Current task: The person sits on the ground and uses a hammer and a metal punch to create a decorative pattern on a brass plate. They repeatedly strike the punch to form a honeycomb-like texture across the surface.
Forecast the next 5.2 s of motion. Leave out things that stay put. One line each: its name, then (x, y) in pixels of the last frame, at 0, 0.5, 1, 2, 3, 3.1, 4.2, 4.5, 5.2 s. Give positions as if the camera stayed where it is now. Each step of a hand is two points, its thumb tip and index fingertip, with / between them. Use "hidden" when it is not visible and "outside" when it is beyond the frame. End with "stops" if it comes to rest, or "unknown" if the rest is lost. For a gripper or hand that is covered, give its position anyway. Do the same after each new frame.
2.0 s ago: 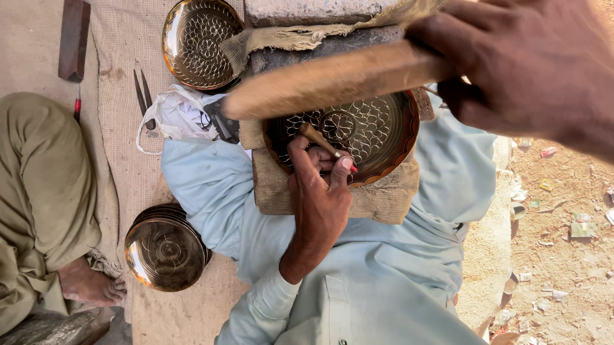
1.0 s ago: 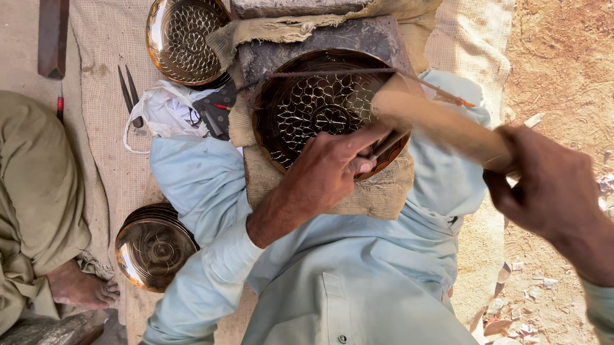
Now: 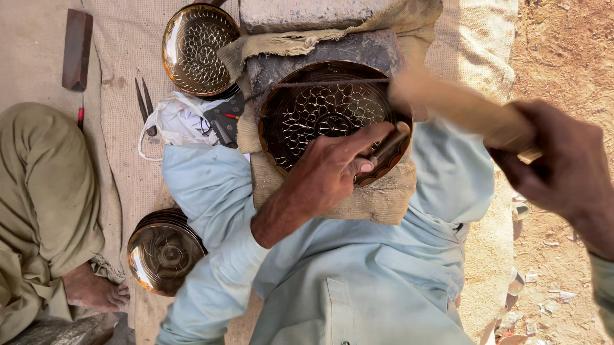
wooden mallet stick: (475, 115) (396, 85) (393, 85) (581, 141) (405, 21) (399, 76) (390, 85) (400, 117) (439, 155)
punch with red tip: (386, 148) (330, 146) (347, 143) (405, 157) (329, 147) (333, 149) (282, 119) (314, 93) (365, 151)
patterned brass plate: (336, 125) (336, 125) (336, 125) (336, 125) (336, 125) (336, 125) (322, 124) (332, 113) (332, 113)
left hand: (369, 159)/(392, 124) (350, 158)/(327, 135) (355, 154)/(337, 121) (389, 174)/(423, 137) (350, 156)/(323, 138) (350, 156)/(325, 136) (292, 136)/(275, 96) (321, 127)/(322, 77) (344, 163)/(378, 136)
right hand: (491, 148)/(514, 115) (465, 99)/(448, 55) (462, 84)/(443, 55) (517, 161)/(544, 147) (460, 70)/(429, 36) (463, 66)/(426, 37) (386, 127)/(402, 110) (387, 159)/(407, 144) (449, 180)/(469, 165)

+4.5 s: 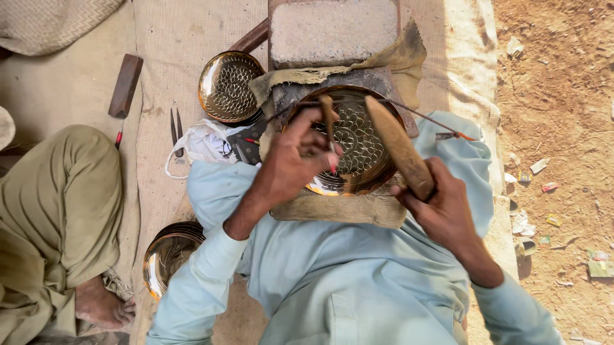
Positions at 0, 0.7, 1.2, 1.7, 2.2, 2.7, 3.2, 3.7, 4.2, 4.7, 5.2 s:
wooden mallet stick: (403, 151) (441, 187) (427, 149) (378, 115) (387, 119) (436, 164) (452, 204) (470, 163) (386, 121) (379, 127) (440, 154)
punch with red tip: (330, 129) (374, 179) (349, 163) (319, 174) (333, 166) (368, 167) (382, 179) (378, 171) (328, 172) (336, 169) (370, 168)
left hand: (335, 157)/(337, 117) (355, 189)/(385, 166) (346, 180)/(348, 146) (337, 183)/(306, 159) (342, 183)/(324, 148) (358, 184)/(371, 144) (367, 194)/(393, 161) (361, 186)/(384, 152) (343, 183)/(320, 157) (344, 181)/(326, 150) (360, 187)/(370, 148)
right hand: (393, 187)/(411, 175) (453, 210)/(470, 196) (462, 175)/(461, 141) (438, 128)/(418, 87) (457, 127)/(440, 108) (466, 198)/(475, 174) (457, 233)/(469, 210) (469, 195)/(480, 169) (453, 136)/(431, 102) (428, 136)/(406, 112) (457, 188)/(463, 152)

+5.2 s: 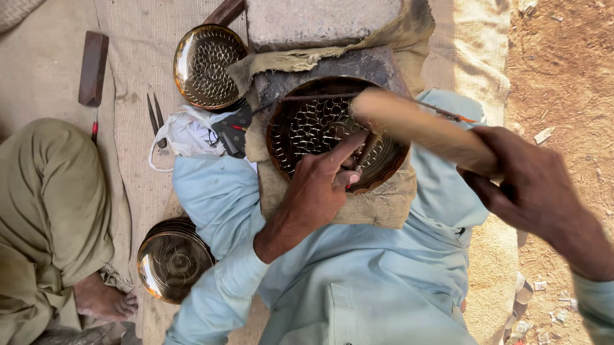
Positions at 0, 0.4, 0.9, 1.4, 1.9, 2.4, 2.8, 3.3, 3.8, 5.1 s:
wooden mallet stick: (441, 136) (447, 170) (490, 153) (387, 117) (347, 104) (412, 101) (473, 144) (475, 171) (463, 159) (421, 109)
punch with red tip: (365, 155) (386, 167) (388, 167) (335, 156) (323, 159) (348, 152) (379, 158) (395, 167) (386, 172) (356, 154)
left hand: (353, 176)/(364, 133) (367, 182)/(401, 146) (363, 179)/(399, 149) (342, 171)/(327, 136) (342, 172)/(314, 144) (351, 172)/(341, 133) (363, 176)/(383, 136) (375, 183)/(408, 150) (359, 180)/(400, 146) (356, 171)/(351, 131)
right hand: (458, 174)/(467, 134) (449, 200)/(465, 178) (457, 182)/(479, 160) (460, 138)/(447, 108) (423, 108)/(395, 76) (474, 143)/(463, 104) (476, 191)/(489, 157) (477, 200)/(501, 179) (488, 179)/(498, 149) (493, 123)/(482, 86)

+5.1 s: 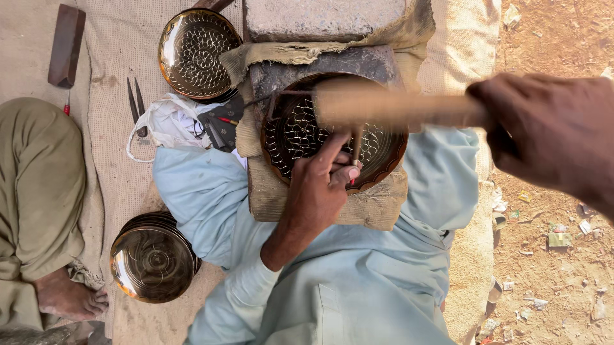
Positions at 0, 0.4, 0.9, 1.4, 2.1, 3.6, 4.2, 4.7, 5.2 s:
wooden mallet stick: (422, 109) (471, 160) (518, 165) (433, 105) (374, 91) (496, 155) (471, 69) (391, 88) (420, 89)
punch with red tip: (356, 151) (391, 165) (403, 169) (356, 150) (335, 153) (408, 165) (368, 144) (336, 150) (355, 148)
left hand: (355, 168)/(353, 128) (369, 182)/(401, 146) (382, 182)/(417, 151) (355, 164)/(353, 124) (353, 164)/(328, 141) (387, 177)/(423, 148) (362, 163)/(369, 124) (354, 161)/(329, 136) (360, 160)/(350, 127)
right hand: (492, 128)/(484, 90) (483, 177)/(505, 159) (494, 169)/(517, 160) (491, 122)/(485, 84) (445, 91)/(415, 50) (503, 159)/(520, 153) (490, 120)/(493, 86) (465, 86)/(434, 50) (492, 91)/(476, 61)

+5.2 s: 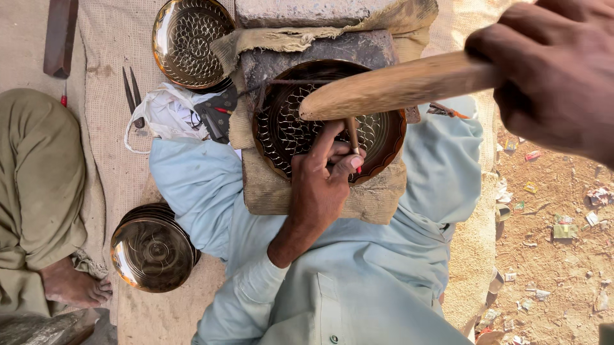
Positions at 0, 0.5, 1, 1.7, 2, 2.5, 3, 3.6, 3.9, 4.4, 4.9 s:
wooden mallet stick: (422, 80) (532, 107) (567, 134) (506, 63) (424, 81) (392, 76) (433, 83) (414, 107) (391, 62) (402, 134) (432, 186)
punch with red tip: (354, 142) (388, 144) (410, 157) (379, 137) (345, 138) (333, 146) (351, 143) (366, 144) (299, 132) (337, 115) (368, 165)
left hand: (359, 154)/(349, 120) (374, 163)/(394, 127) (388, 172)/(426, 138) (369, 154)/(380, 115) (355, 153)/(341, 121) (352, 153)/(325, 132) (362, 152)/(347, 117) (367, 155)/(367, 124) (323, 150)/(300, 110) (331, 143)/(342, 92) (345, 175)/(386, 149)
right hand: (499, 83)/(483, 50) (510, 145)/(530, 120) (516, 147)/(550, 125) (501, 103)/(507, 64) (494, 94)/(478, 46) (455, 87)/(424, 41) (494, 99)/(467, 52) (468, 125)/(458, 87) (407, 118)/(423, 94) (392, 175)/(410, 158) (425, 216)/(449, 202)

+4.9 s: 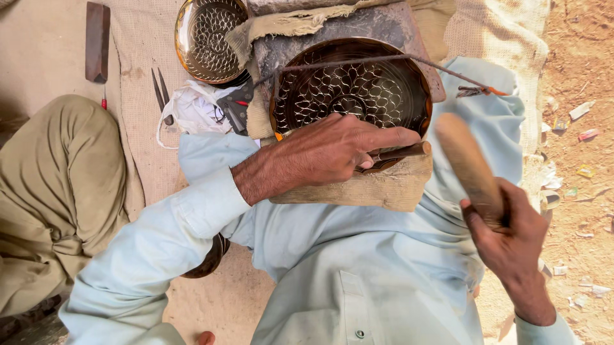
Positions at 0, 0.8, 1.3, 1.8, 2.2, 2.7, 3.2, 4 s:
wooden mallet stick: (473, 172) (472, 105) (412, 69) (418, 67) (501, 112) (480, 168) (516, 130) (368, 55)
punch with red tip: (399, 153) (369, 127) (323, 139) (345, 130) (382, 127) (402, 151) (403, 140) (328, 134)
left hand: (374, 164)/(419, 134) (357, 150)/(369, 105) (345, 146)/(307, 121) (354, 147)/(332, 104) (366, 151)/(381, 103) (383, 159)/(424, 122) (378, 155)/(415, 112) (350, 143)/(312, 118)
right hand: (465, 206)/(493, 190) (498, 149)/(514, 112) (488, 81)/(455, 44) (511, 76)/(476, 45) (517, 163)/(528, 130) (477, 198)/(502, 180) (520, 163)/(538, 155) (443, 80)/(420, 44)

